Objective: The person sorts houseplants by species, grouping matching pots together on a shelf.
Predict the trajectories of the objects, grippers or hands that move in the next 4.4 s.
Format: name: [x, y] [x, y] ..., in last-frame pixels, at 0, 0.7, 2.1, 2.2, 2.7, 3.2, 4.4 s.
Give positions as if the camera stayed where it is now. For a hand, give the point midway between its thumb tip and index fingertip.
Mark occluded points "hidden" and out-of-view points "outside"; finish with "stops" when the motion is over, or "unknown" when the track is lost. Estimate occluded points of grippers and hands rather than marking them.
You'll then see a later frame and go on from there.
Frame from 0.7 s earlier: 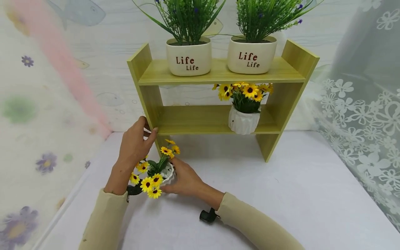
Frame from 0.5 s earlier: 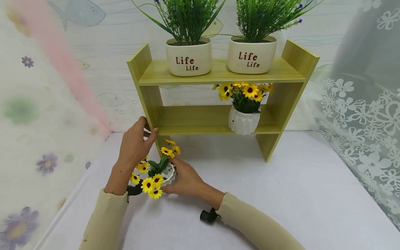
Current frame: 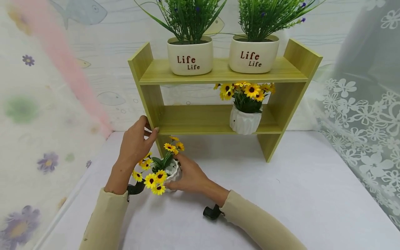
white ribbed pot with yellow flowers: [169, 169] [177, 154] [197, 124] [197, 124] [192, 119] [192, 115] [192, 114]
right hand: [165, 171] [175, 157] [195, 125] [195, 124] [191, 116] [193, 110] [203, 130]

